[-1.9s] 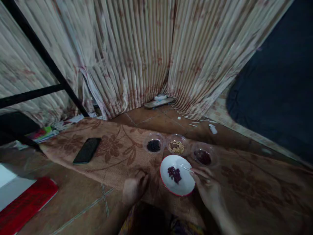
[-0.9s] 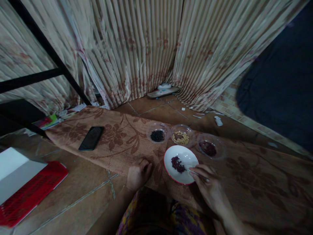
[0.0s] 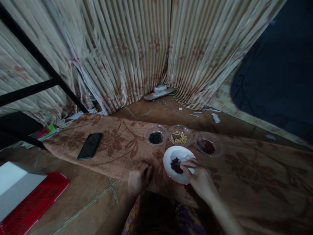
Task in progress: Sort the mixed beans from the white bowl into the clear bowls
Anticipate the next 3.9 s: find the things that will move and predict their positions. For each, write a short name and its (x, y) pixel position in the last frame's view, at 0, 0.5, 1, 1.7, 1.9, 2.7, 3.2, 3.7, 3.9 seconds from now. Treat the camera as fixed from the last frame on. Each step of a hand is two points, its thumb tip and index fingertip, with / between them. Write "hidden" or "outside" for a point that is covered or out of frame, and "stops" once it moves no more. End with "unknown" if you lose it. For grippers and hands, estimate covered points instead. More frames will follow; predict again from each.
metal tweezers: (188, 166) (191, 163) (190, 163) (190, 164) (193, 161) (208, 163) (195, 168) stops
right hand: (182, 165)/(181, 166) (185, 161)/(183, 161) (185, 162)/(182, 162) (185, 162)/(183, 163) (189, 161)/(186, 162) (211, 166)/(206, 161) (200, 172)/(195, 170) stops

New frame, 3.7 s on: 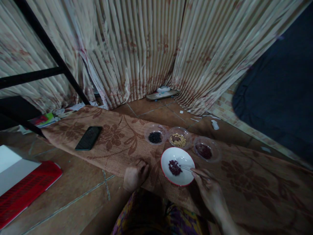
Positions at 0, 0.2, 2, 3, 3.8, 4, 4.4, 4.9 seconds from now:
metal tweezers: (191, 170) (190, 170) (195, 175) (193, 175) (226, 158) (221, 162) (194, 174) (193, 175)
right hand: (194, 174)/(190, 172) (194, 174)/(190, 172) (199, 180)/(198, 178) (197, 179)/(196, 178) (229, 159)/(227, 159) (220, 164)/(219, 164) (198, 179)/(197, 178) (196, 179)/(194, 178)

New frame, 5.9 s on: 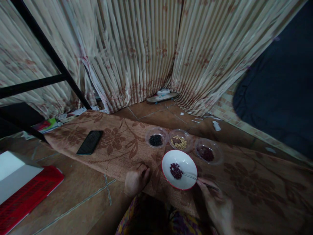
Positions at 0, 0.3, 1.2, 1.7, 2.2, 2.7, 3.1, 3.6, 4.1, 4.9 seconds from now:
metal tweezers: (195, 178) (222, 165) (194, 174) (193, 174) (195, 172) (226, 156) (210, 165) (195, 185) (171, 173) (167, 161)
left hand: (149, 169)/(146, 174) (148, 169)/(146, 173) (149, 169)/(146, 174) (149, 170)/(146, 174) (149, 169)/(146, 174) (148, 168)/(146, 173) (148, 168)/(146, 173) (165, 189)/(167, 180) (178, 175)/(179, 175) (175, 163)/(175, 163)
right hand: (200, 182)/(198, 181) (222, 166)/(222, 166) (197, 178)/(196, 176) (196, 177)/(195, 176) (200, 176)/(198, 174) (229, 157)/(229, 158) (211, 170)/(208, 167) (195, 191)/(191, 185) (209, 208)/(203, 198) (204, 191)/(200, 186)

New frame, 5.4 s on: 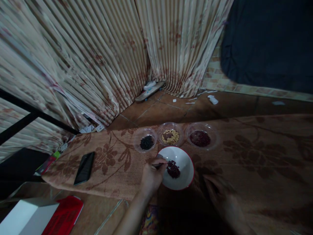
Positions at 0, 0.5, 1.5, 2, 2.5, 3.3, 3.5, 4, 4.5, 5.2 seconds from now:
metal tweezers: (161, 164) (165, 162) (163, 162) (163, 161) (165, 163) (166, 162) stops

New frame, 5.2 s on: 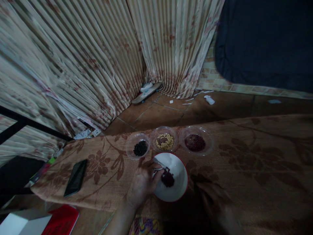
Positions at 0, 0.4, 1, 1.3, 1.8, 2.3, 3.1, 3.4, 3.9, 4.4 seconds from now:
metal tweezers: (159, 169) (160, 169) (155, 168) (156, 154) (174, 144) (158, 169) stops
left hand: (161, 171)/(164, 171) (160, 171)/(164, 172) (158, 169)/(159, 170) (160, 154)/(161, 157) (174, 146)/(174, 146) (159, 170)/(161, 170) stops

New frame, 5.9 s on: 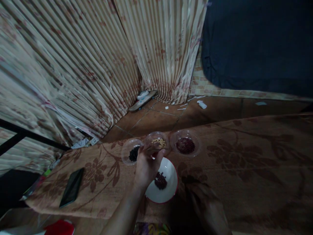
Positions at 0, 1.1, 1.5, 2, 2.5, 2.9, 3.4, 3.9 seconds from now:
metal tweezers: (163, 151) (154, 176) stops
left hand: (163, 152)/(164, 154) (155, 176)/(157, 178) stops

